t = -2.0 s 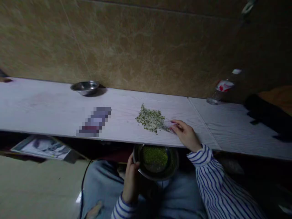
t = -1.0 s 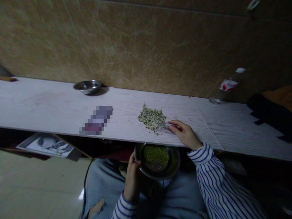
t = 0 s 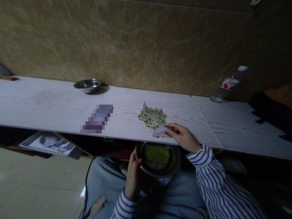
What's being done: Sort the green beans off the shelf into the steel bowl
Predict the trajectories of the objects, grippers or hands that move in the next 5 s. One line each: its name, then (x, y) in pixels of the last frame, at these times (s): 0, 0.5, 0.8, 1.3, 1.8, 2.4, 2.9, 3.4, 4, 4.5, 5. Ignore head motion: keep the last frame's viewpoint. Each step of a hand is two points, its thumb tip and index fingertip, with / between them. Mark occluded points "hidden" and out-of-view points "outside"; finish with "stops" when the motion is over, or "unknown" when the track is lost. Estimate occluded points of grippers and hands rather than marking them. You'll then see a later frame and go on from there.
clear plastic scraper: (161, 131) (162, 129) (163, 126) (164, 122) (163, 125) (159, 128) (153, 132) (151, 128) (162, 119) (162, 119) (167, 121)
right hand: (166, 130)/(162, 127) (167, 130)/(165, 126) (167, 126)/(164, 123) (168, 121)/(166, 118) (167, 126)/(166, 122) (165, 129)/(162, 125) (159, 133)/(156, 129) (158, 130)/(154, 126) (167, 119)/(164, 116) (166, 119)/(163, 116) (170, 121)/(168, 118)

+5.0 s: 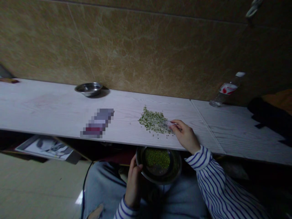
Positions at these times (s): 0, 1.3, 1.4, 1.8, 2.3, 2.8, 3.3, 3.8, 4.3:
clear plastic scraper: (167, 125) (183, 134) (182, 134) (177, 134) (168, 133) (162, 133) (158, 128) (157, 130) (159, 134)
right hand: (171, 126)/(169, 123) (189, 135)/(188, 132) (188, 135)/(187, 133) (182, 136)/(180, 133) (174, 135)/(172, 132) (167, 133)/(166, 130) (163, 129)/(161, 126) (162, 130)/(161, 127) (165, 134)/(164, 131)

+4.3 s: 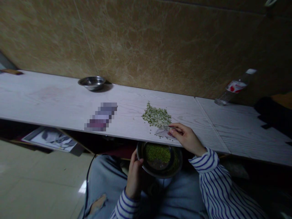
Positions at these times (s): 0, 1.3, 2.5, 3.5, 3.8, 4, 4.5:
large steel bowl with green beans: (160, 159) (160, 160) (155, 157) (149, 156) (149, 156) (149, 156) (146, 155)
clear plastic scraper: (163, 130) (164, 127) (158, 125) (151, 128) (149, 132) (154, 126) (153, 121)
left hand: (142, 157)/(142, 146) (142, 157)/(142, 146) (138, 156)/(138, 146) (132, 155)/(132, 144) (132, 155)/(132, 144) (131, 155)/(132, 144) (128, 154)/(129, 144)
right hand: (169, 130)/(167, 127) (169, 129)/(167, 125) (163, 126)/(160, 122) (157, 128)/(154, 124) (156, 132)/(152, 128) (158, 127)/(156, 123) (155, 122)/(154, 119)

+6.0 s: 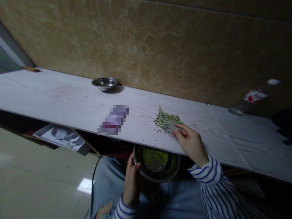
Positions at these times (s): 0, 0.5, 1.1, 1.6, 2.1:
large steel bowl with green beans: (157, 162) (157, 163) (156, 163) (152, 162) (148, 162)
clear plastic scraper: (170, 128) (170, 132) (171, 131) (166, 127) (163, 126)
left hand: (139, 160)/(138, 148) (139, 160)/(138, 149) (138, 161)/(138, 150) (134, 160)/(133, 148) (131, 160)/(130, 147)
right hand: (175, 130)/(172, 126) (175, 135)/(173, 130) (176, 132)/(173, 128) (171, 129)/(169, 125) (169, 128)/(165, 123)

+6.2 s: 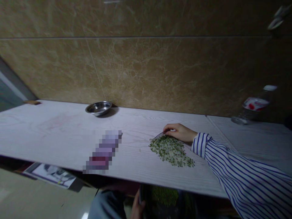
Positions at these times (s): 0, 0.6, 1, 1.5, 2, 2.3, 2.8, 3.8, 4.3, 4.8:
large steel bowl with green beans: (167, 203) (172, 208) (171, 211) (170, 214) (172, 216) (171, 215) (171, 216) stops
clear plastic scraper: (160, 135) (178, 126) (173, 134) (169, 140) (164, 149) (164, 153) (164, 158) (176, 169) (166, 172) (169, 158)
pile of green beans mixed with rice: (171, 150) (169, 149) (169, 149) (168, 149) (165, 149) (164, 150) (165, 151) (166, 153) (166, 152) (165, 151)
left hand: (141, 189)/(142, 182) (149, 199)/(148, 189) (147, 200)/(149, 188) (147, 204)/(147, 190) (146, 205)/(147, 190) (146, 204)/(147, 188) (145, 205)/(146, 189) (144, 209)/(144, 188) stops
right hand: (165, 133)/(162, 134) (182, 126)/(179, 124) (179, 135)/(174, 133) (174, 142)/(169, 140) (172, 151)/(165, 149) (172, 155)/(164, 152) (172, 160)/(164, 157) (187, 171)/(179, 167) (176, 172)/(169, 169) (179, 160)/(173, 157)

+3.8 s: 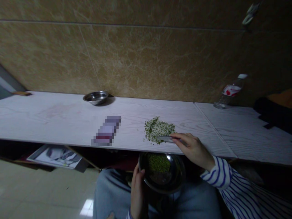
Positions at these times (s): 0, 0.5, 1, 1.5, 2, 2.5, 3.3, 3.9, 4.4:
clear plastic scraper: (166, 139) (159, 142) (161, 132) (167, 138) (170, 139) (174, 140) (167, 141) (164, 139) (164, 142)
right hand: (174, 139)/(168, 137) (166, 141)/(161, 140) (169, 132)/(164, 131) (175, 138)/(170, 138) (179, 139)/(174, 138) (182, 140)/(176, 140) (177, 141)/(171, 140) (173, 140)/(167, 139) (173, 141)/(167, 141)

